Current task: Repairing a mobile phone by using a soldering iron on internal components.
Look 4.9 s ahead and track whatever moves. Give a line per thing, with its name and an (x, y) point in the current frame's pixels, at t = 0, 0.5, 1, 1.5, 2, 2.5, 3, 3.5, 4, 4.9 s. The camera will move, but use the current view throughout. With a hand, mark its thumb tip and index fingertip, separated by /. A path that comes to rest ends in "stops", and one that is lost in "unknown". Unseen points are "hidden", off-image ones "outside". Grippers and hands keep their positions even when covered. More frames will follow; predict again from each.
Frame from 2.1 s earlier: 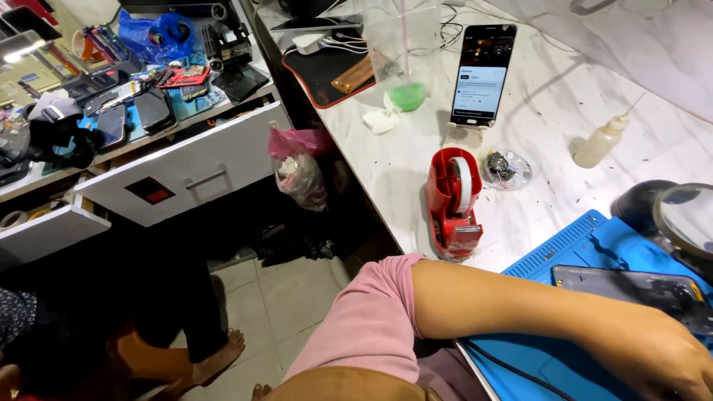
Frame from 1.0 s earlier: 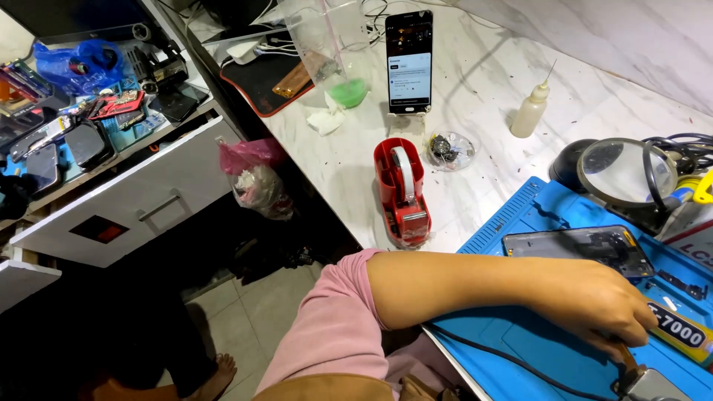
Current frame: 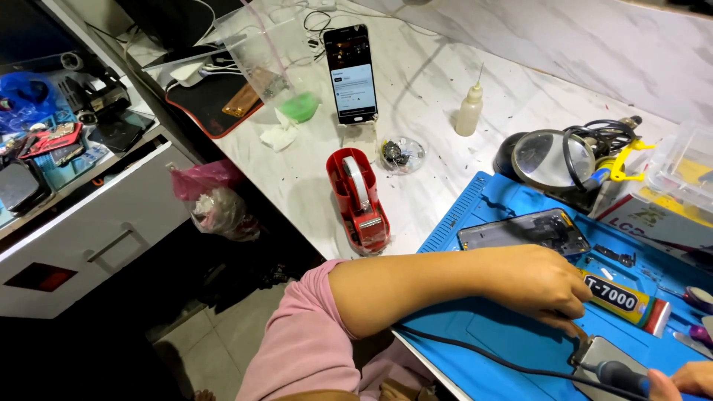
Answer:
blue-handled soldering iron: (626, 380) (651, 391) (688, 388) (679, 380) (663, 383) (658, 391) (667, 381) (663, 383) stops
phone LCD panel with flex cable: (622, 376) (640, 384) (649, 391) (645, 387) stops
left hand: (575, 337)/(558, 312) (581, 331)/(564, 307) (577, 326)/(558, 308) (562, 320)/(543, 309) stops
right hand: outside/(655, 392) (641, 376)/outside (684, 369)/(694, 387) (671, 359)/(686, 377) (652, 360)/(669, 380) (645, 369)/(664, 391) (659, 360)/(674, 379) (656, 361)/(669, 379) (650, 364)/(664, 384) (651, 362)/(664, 382)

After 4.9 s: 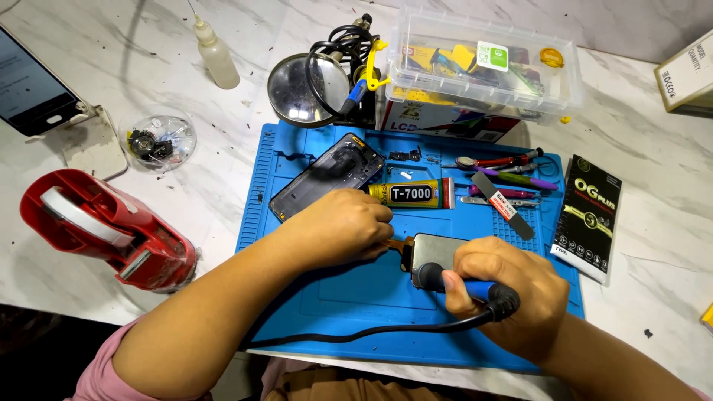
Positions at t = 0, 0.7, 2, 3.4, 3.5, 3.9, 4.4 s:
blue-handled soldering iron: (457, 284) (457, 278) (462, 282) (459, 277) (464, 274) (458, 270) (464, 267)
right hand: (447, 269)/(460, 278) (447, 263)/(460, 272) (451, 267)/(465, 276) (450, 261)/(461, 269) (455, 260)/(467, 267) (452, 255)/(464, 263) (455, 253)/(469, 260)

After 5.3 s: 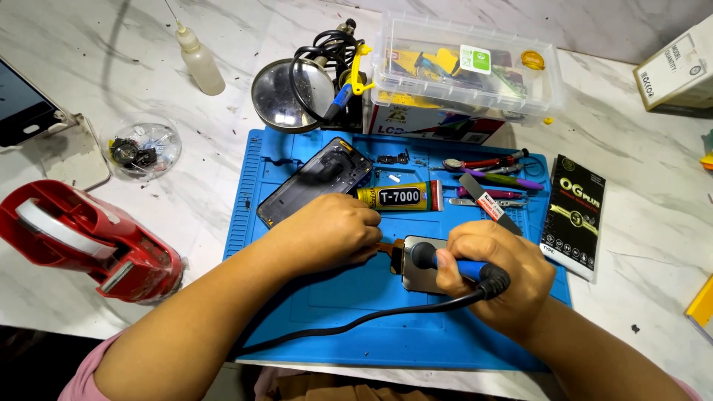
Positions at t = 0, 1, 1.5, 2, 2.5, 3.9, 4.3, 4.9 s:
blue-handled soldering iron: (450, 264) (450, 264) (448, 259) (451, 264) (450, 267) (448, 269) (443, 295) (401, 298)
right hand: (441, 249)/(454, 256) (441, 250)/(454, 257) (439, 247)/(454, 254) (443, 251)/(455, 258) (442, 252)/(455, 258) (441, 254)/(454, 262) (429, 280)/(447, 288) (376, 349)/(397, 348)

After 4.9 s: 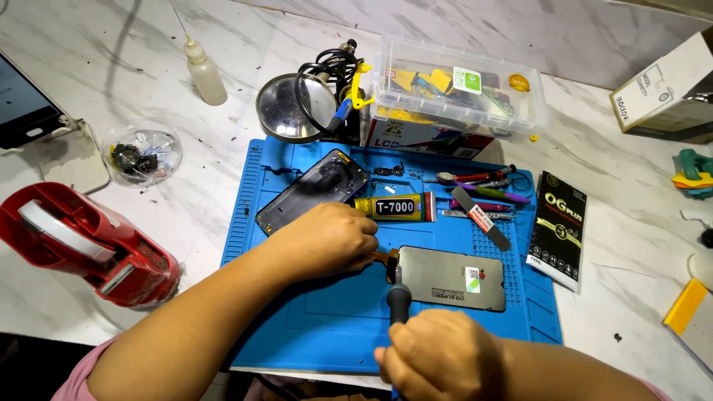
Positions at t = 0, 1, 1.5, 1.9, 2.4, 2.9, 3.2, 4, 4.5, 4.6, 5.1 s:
blue-handled soldering iron: (399, 303) (390, 329) (391, 324) (389, 331) (389, 332) (389, 329) (388, 332) (388, 323) (389, 327) (389, 323) (389, 319)
right hand: (375, 353)/(395, 352) (355, 390)/(377, 377) (352, 387)/(372, 374) (356, 393)/(376, 379) (351, 392)/(377, 380) (350, 393)/(373, 377) (350, 390)/(376, 380) (350, 384)/(370, 372) (350, 390)/(373, 377) (349, 387)/(370, 375) (348, 377)/(366, 366)

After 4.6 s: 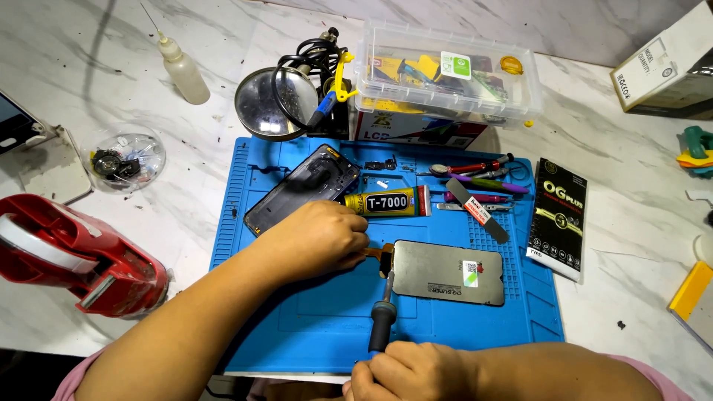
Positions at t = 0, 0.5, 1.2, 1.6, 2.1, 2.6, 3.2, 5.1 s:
blue-handled soldering iron: (382, 323) (382, 319) (380, 310) (382, 313) (382, 319) (383, 316) (385, 320) (409, 299)
phone LCD panel with flex cable: (448, 273) (448, 272) (448, 259) (449, 254) (449, 255) (448, 258) stops
left hand: (364, 255)/(346, 251) (366, 253)/(347, 252) (364, 253)/(347, 252) (365, 252)/(347, 251) (365, 252)/(348, 251) (364, 252)/(348, 251) (366, 250)/(347, 251) (378, 238)/(374, 225)
right hand: (342, 391)/(364, 377) (340, 380)/(359, 369) (340, 364)/(356, 366) (343, 370)/(355, 370) (344, 378)/(360, 369) (345, 375)/(355, 374) (347, 381)/(365, 372) (369, 353)/(399, 351)

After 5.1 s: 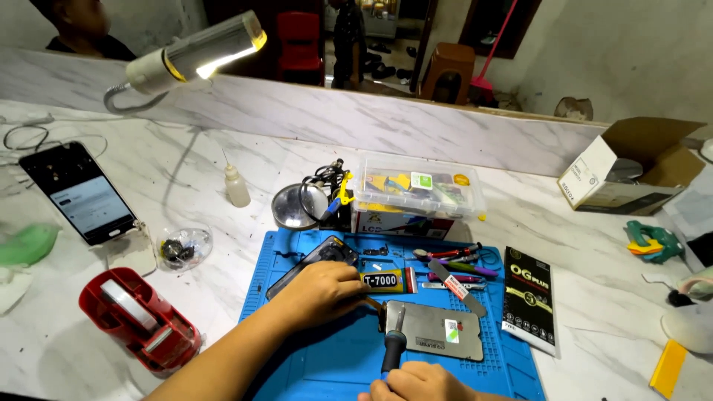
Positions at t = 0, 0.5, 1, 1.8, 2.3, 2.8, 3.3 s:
blue-handled soldering iron: (393, 350) (400, 340) (409, 344) (409, 352) (409, 359) (412, 364) (413, 373)
left hand: (369, 300)/(366, 291) (367, 291)/(365, 286) (363, 282)/(362, 276) (363, 228)/(372, 196) (413, 96)/(431, 74) (403, 101)/(428, 55) (461, 244)/(447, 250)
right hand: (361, 397)/(387, 397) (381, 376)/(404, 383) (383, 388)/(403, 392) unknown

